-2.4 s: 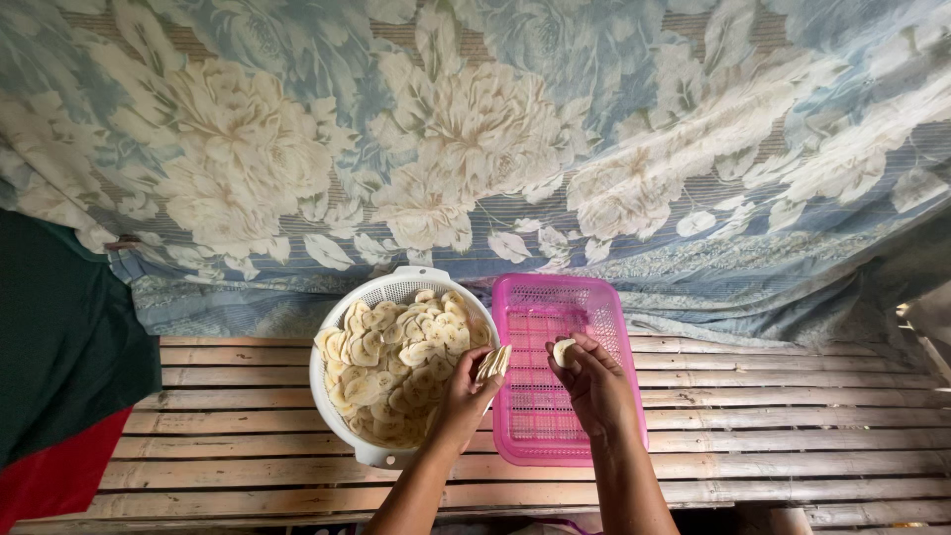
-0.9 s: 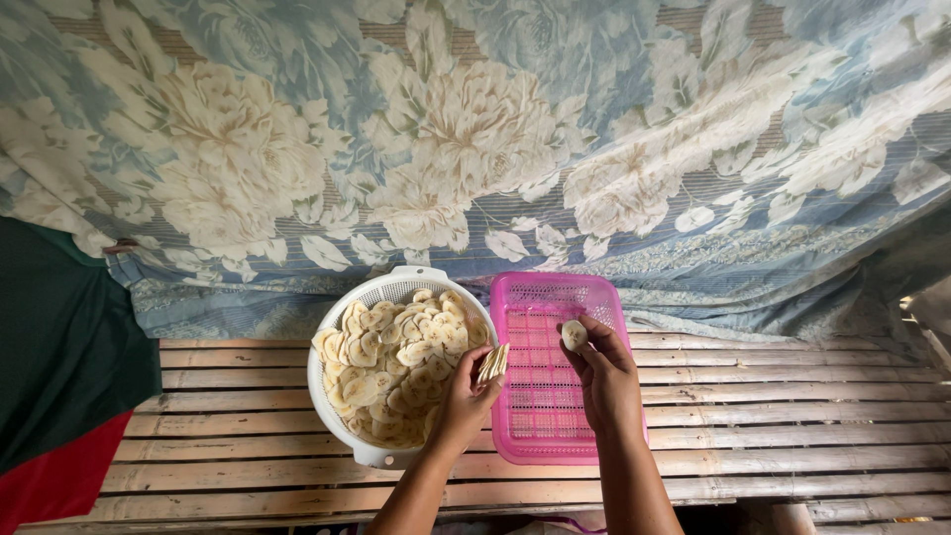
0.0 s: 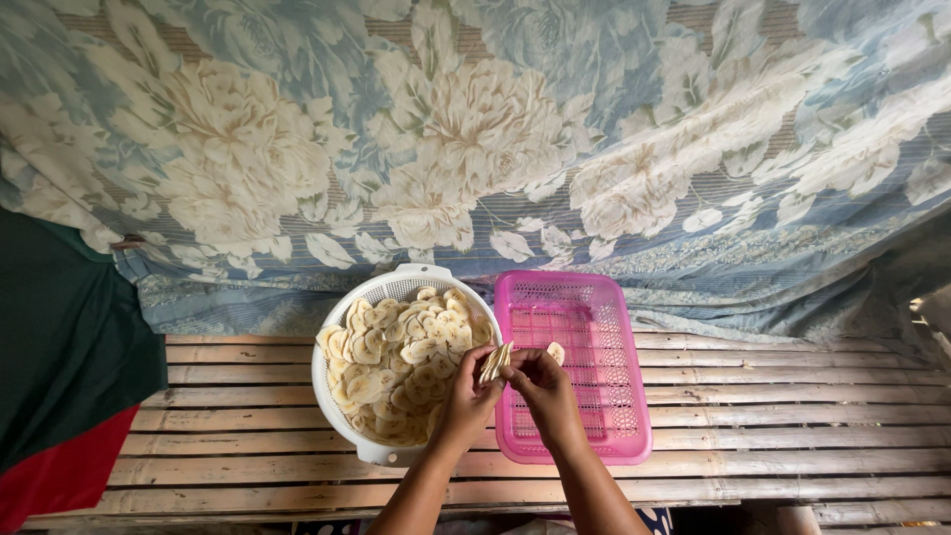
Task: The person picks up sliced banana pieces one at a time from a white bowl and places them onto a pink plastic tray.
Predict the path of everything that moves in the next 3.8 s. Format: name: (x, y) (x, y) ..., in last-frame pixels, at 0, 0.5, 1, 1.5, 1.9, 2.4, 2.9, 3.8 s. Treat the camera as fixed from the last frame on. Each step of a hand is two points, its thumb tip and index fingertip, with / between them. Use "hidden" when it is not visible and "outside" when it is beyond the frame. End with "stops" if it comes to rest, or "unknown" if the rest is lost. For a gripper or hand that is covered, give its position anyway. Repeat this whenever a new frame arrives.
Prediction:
banana slice: hidden hidden hidden (510, 345) (561, 336) (554, 343) stops
left hand: (502, 379)/(495, 348) (494, 366)/(488, 341) (492, 358)/(487, 336) (501, 364)/(495, 341) (488, 357)/(491, 338) stops
right hand: (507, 369)/(509, 358) (541, 357)/(535, 346) (527, 354)/(528, 345) (521, 353)/(514, 352) (582, 330)/(579, 321) (496, 371)/(506, 351) (501, 371)/(507, 351) (522, 357)/(517, 338)

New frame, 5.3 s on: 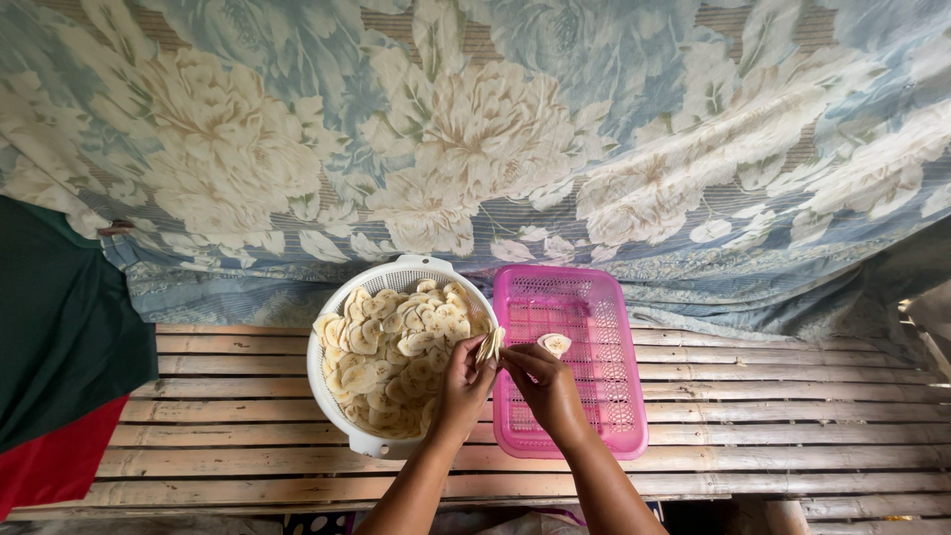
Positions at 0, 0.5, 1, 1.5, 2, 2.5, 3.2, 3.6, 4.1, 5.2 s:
banana slice: hidden hidden hidden hidden hidden hidden hidden (516, 355) (570, 317) hidden
right hand: (507, 366)/(500, 349) (507, 365)/(502, 348) (523, 353)/(519, 344) (507, 370)/(510, 347) (568, 312)/(567, 298) (504, 372)/(507, 351) (503, 367)/(513, 347) (521, 362)/(520, 350) (596, 300)/(594, 291) (538, 309)/(543, 306)

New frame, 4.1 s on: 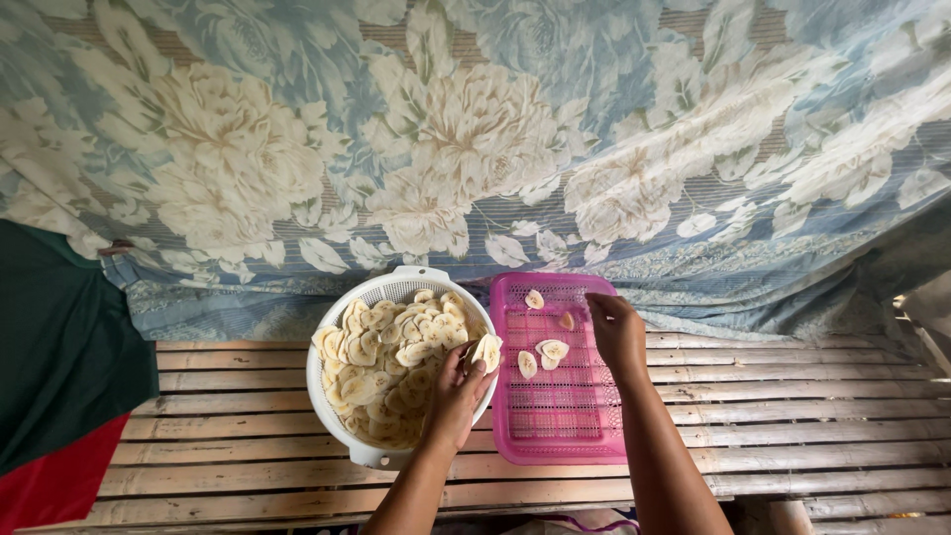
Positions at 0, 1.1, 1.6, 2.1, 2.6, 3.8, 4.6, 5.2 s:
stack of banana slices: (486, 352) (490, 353) (492, 356) (494, 356) (494, 354) (504, 356) (494, 349) (507, 356)
banana slice: hidden hidden hidden (550, 314) (532, 333) stops
left hand: (482, 360)/(482, 344) (485, 362)/(484, 346) (483, 362)/(488, 346) (478, 361)/(490, 343) (497, 370)/(492, 344) (500, 372)/(500, 352) (479, 357)/(486, 346) (500, 373)/(502, 352)
right hand: (590, 302)/(588, 293) (535, 315)/(539, 312) (503, 377)/(497, 354) (564, 318)/(562, 305) (501, 355)/(503, 352) (506, 368)/(518, 359) (565, 369)/(569, 358) (510, 366)/(521, 338)

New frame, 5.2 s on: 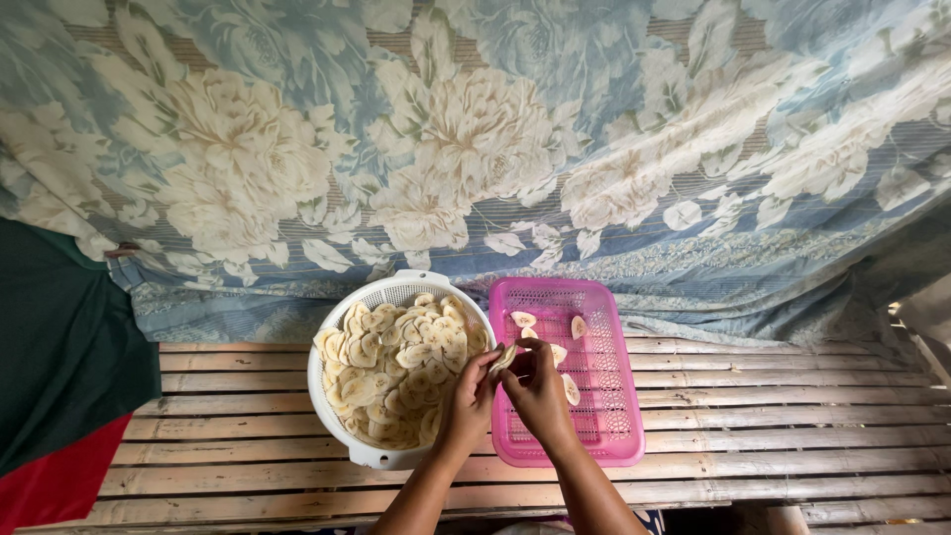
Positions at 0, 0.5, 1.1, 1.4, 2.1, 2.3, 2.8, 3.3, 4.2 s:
stack of banana slices: (504, 358) (490, 351) (484, 352) (505, 356) (499, 360) (496, 358) (486, 349) stops
banana slice: hidden hidden (530, 372) hidden hidden hidden (538, 415) stops
left hand: (497, 376)/(499, 354) (480, 361)/(487, 350) (468, 362)/(476, 350) (495, 373)/(502, 356) (488, 370)/(497, 358) (486, 369)/(495, 356) (468, 358)/(476, 348) stops
right hand: (506, 369)/(518, 341) (510, 362)/(523, 342) (539, 371)/(539, 363) (506, 364)/(517, 356) (505, 365)/(511, 354) (505, 368)/(509, 355) (566, 348)/(568, 333) (502, 359)/(508, 350) (537, 366)/(538, 353)

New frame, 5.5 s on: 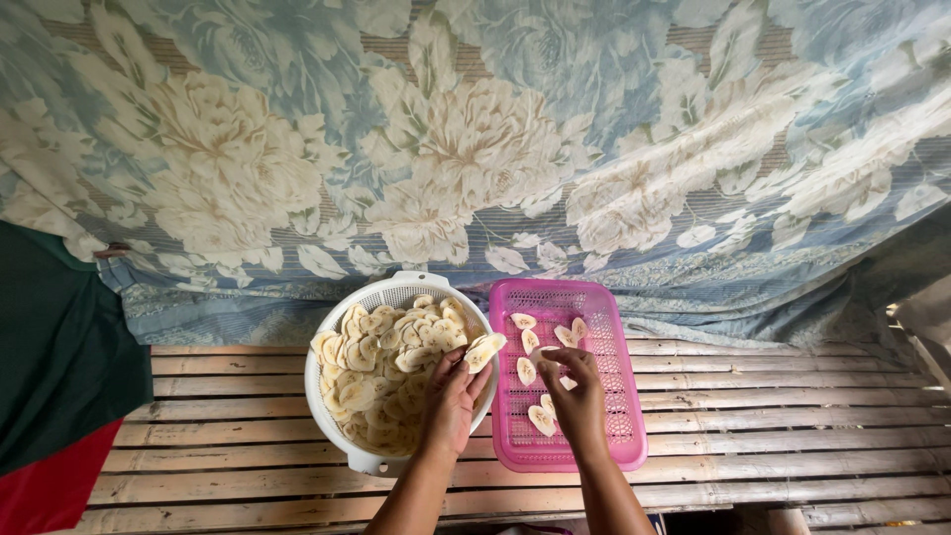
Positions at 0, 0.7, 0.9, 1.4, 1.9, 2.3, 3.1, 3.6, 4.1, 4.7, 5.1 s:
stack of banana slices: (484, 351) (490, 359) (493, 362) (495, 363) (490, 354) (492, 355) (489, 359) (491, 355) (494, 362) stops
banana slice: hidden hidden (493, 378) (505, 376) hidden hidden (527, 406) stops
left hand: (465, 363)/(471, 351) (478, 362)/(483, 362) (476, 361)/(483, 361) (480, 366)/(482, 362) (473, 367)/(472, 363) (472, 362)/(473, 362) (471, 364)/(481, 357) (479, 366)/(481, 355) (489, 371)/(491, 361) stops
right hand: (541, 365)/(544, 357) (499, 370)/(501, 360) (504, 373)/(504, 362) (517, 370)/(513, 362) (494, 387)/(499, 362) (493, 386)/(489, 356) (512, 362)/(503, 357) (519, 365)/(520, 351) (502, 370)/(507, 359) (511, 370)/(508, 363) (514, 371)/(509, 365)

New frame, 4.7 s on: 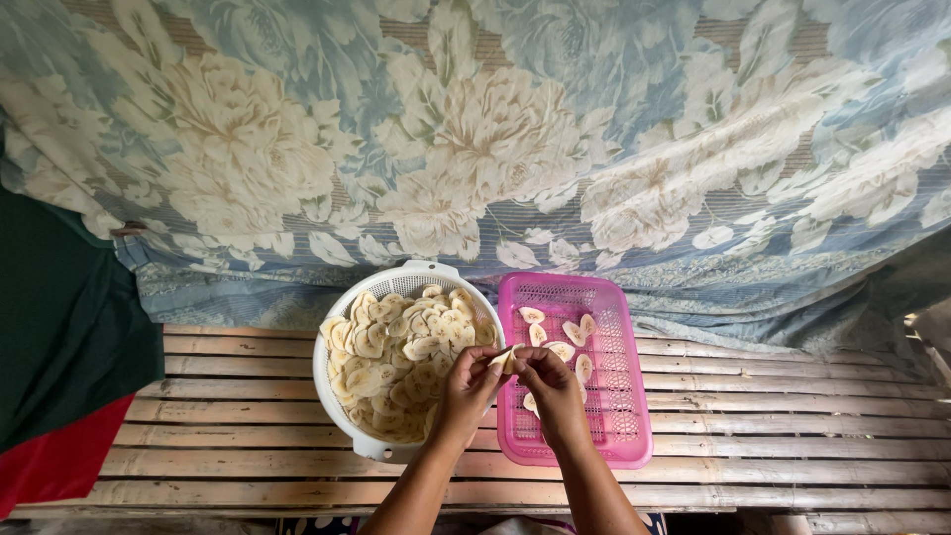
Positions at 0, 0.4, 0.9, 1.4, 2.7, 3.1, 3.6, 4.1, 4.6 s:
stack of banana slices: (504, 358) (504, 360) (495, 354) (510, 359) (515, 362) (519, 368) (508, 362) (511, 375) (515, 375)
left hand: (500, 364)/(501, 354) (499, 366)/(501, 356) (485, 361)/(488, 352) (500, 372)/(502, 361) (515, 382)/(510, 352) (515, 382)/(514, 357) (500, 368)/(499, 357) (508, 379)/(509, 374) (508, 381)/(509, 375)
right hand: (518, 365)/(514, 359) (521, 367)/(516, 360) (596, 364)/(595, 361) (507, 366)/(521, 357) (513, 381)/(517, 362) (524, 371)/(524, 369) (562, 350)/(563, 337) (524, 379)/(520, 370) (548, 364)/(543, 349)

